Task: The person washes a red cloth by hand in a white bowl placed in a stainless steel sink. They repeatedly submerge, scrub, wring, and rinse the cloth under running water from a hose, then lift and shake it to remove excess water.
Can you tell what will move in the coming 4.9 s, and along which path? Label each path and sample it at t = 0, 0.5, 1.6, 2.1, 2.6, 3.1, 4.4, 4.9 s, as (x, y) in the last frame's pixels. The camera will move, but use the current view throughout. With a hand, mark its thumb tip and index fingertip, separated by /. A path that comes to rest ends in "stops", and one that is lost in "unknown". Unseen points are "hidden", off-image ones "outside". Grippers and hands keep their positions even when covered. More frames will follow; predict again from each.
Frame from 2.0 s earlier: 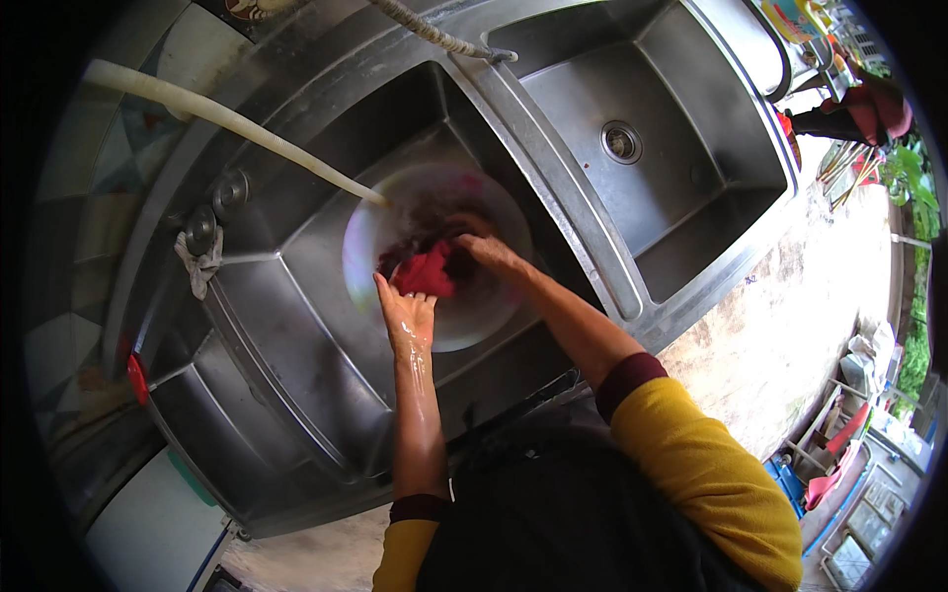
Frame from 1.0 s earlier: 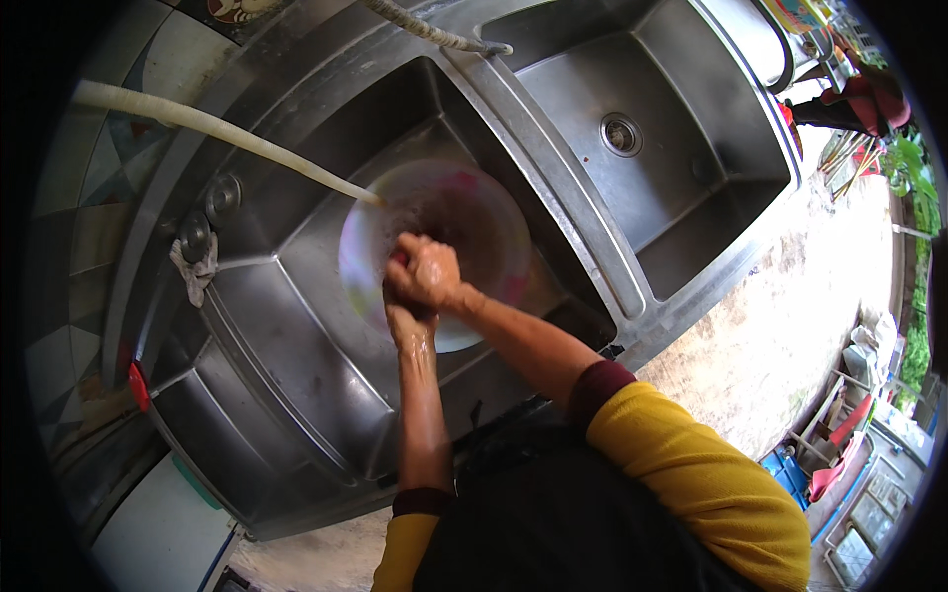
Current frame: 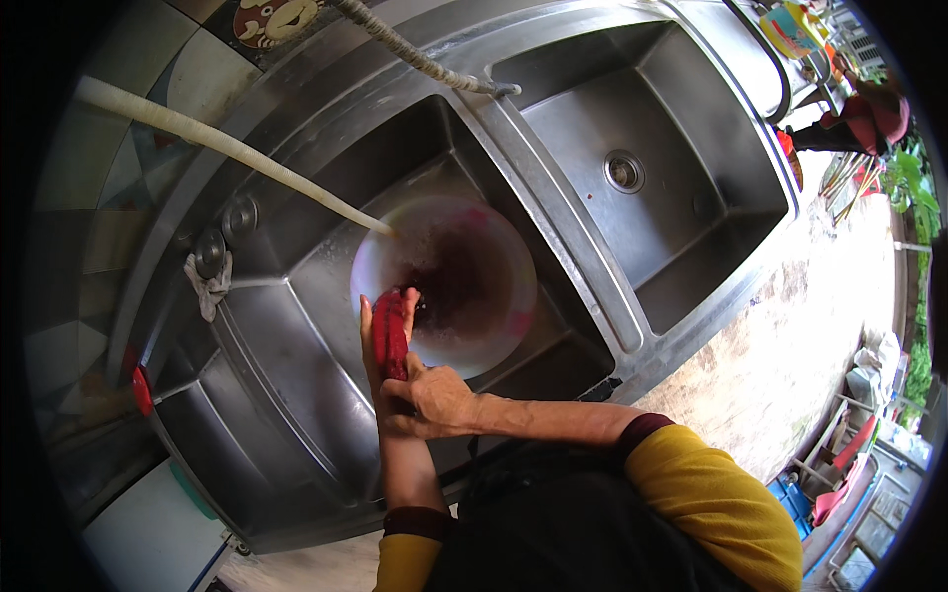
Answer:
red cloth: (393, 329) (443, 321) (417, 300) (434, 299) (436, 289) (404, 319) (431, 300) (249, 353)
left hand: (362, 301)/(398, 294) (462, 336)/(458, 322) (384, 301)/(422, 286) (384, 302)/(403, 301) (382, 323)/(373, 318) (369, 305)/(404, 284) (438, 324)/(400, 275) (146, 345)/(127, 285)
right hand: (398, 414)/(394, 391) (457, 285)/(449, 286) (430, 349)/(425, 336) (380, 316)/(392, 317) (455, 277)/(463, 240) (419, 369)/(407, 359) (462, 294)/(446, 279) (212, 309)/(201, 162)

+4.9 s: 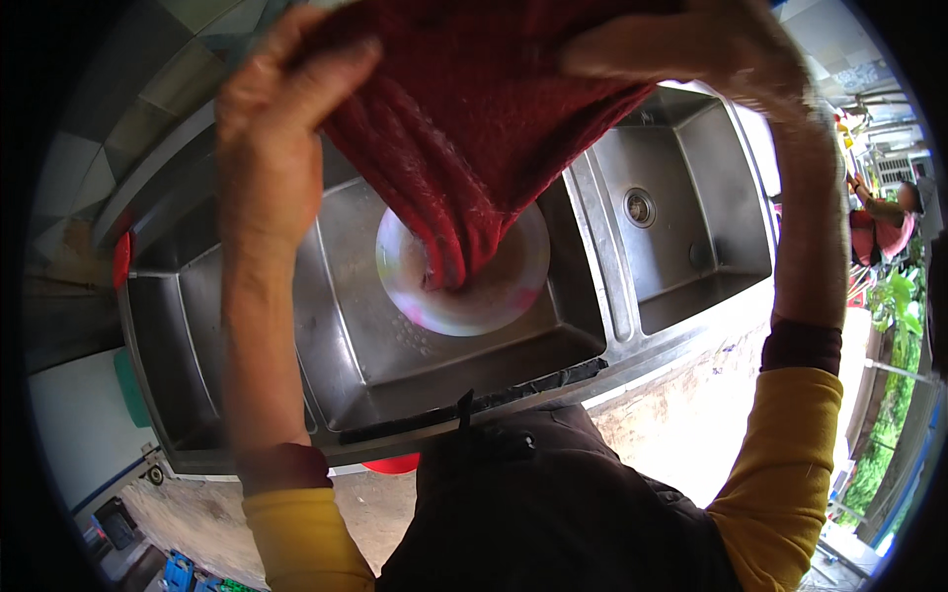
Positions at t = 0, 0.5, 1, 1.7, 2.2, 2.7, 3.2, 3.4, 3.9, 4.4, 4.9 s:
red cloth: (467, 118) (446, 207) (454, 257) (421, 147) (463, 192) (461, 250) (425, 183) (382, 121) (495, 235) (471, 248) (443, 261)
left hand: (357, 67)/(367, 25) (376, 215)/(364, 200) (449, 308)/(449, 292) (181, 107)/(193, 69) (392, 215)/(394, 192) (456, 304)/(453, 291) (315, 190)/(296, 188) (194, 119)/(163, 106) (362, 287)/(348, 259) (293, 363)/(292, 355) (374, 325)/(333, 286)
right hand: (541, 59)/(527, 9) (511, 199)/(515, 187) (486, 296)/(486, 286) outside (529, 165)/(527, 156) (479, 290)/(480, 276) (577, 88)/(569, 86) outside (546, 197)/(548, 198) (523, 206)/(512, 208) (457, 247)/(447, 237)

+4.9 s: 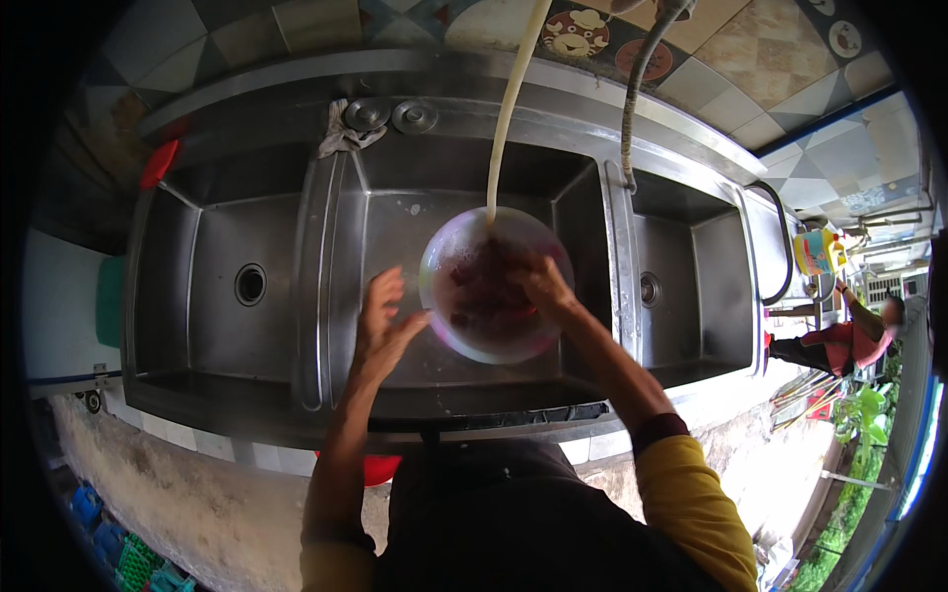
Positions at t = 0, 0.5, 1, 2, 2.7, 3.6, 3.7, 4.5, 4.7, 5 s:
red cloth: (493, 284) (654, 141) (536, 275) (544, 283) (518, 279) (560, 313) (560, 312) (539, 353) (546, 350) (550, 301)
left hand: (427, 318)/(397, 271) (605, 248)/(596, 186) (526, 272)/(535, 254) (518, 235)/(546, 235) (526, 286)/(514, 287) (489, 275)/(518, 293) (495, 270)/(526, 280) (524, 294)/(510, 283) (534, 262)/(514, 249) (480, 231)/(516, 214)

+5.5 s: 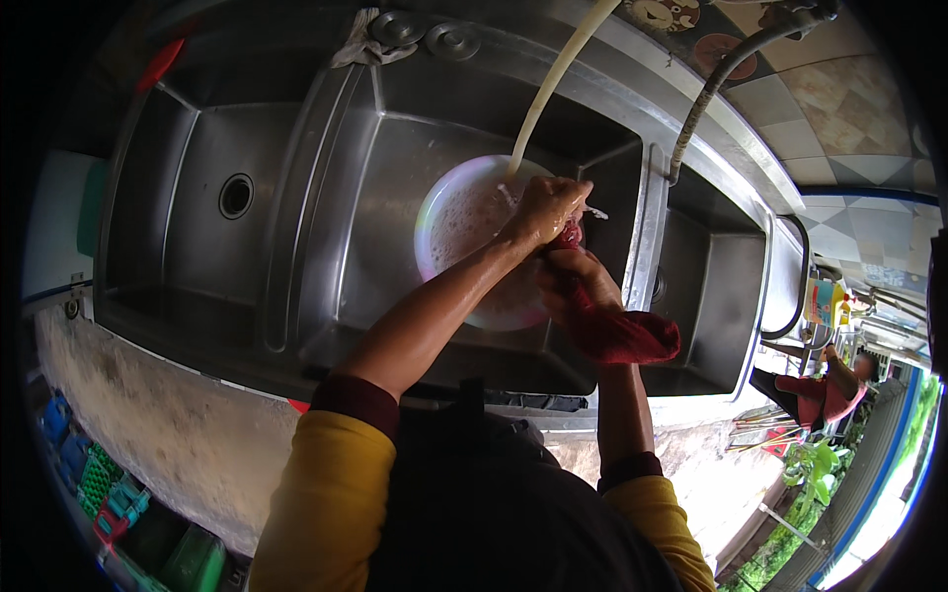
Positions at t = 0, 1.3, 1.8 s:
red cloth: (595, 314) (536, 268) (501, 284)
left hand: (587, 186)/(573, 212) (500, 209)/(487, 194) (548, 218)/(533, 208)
right hand: (563, 253)/(556, 264) (546, 285)/(561, 261) (467, 336)/(463, 317)

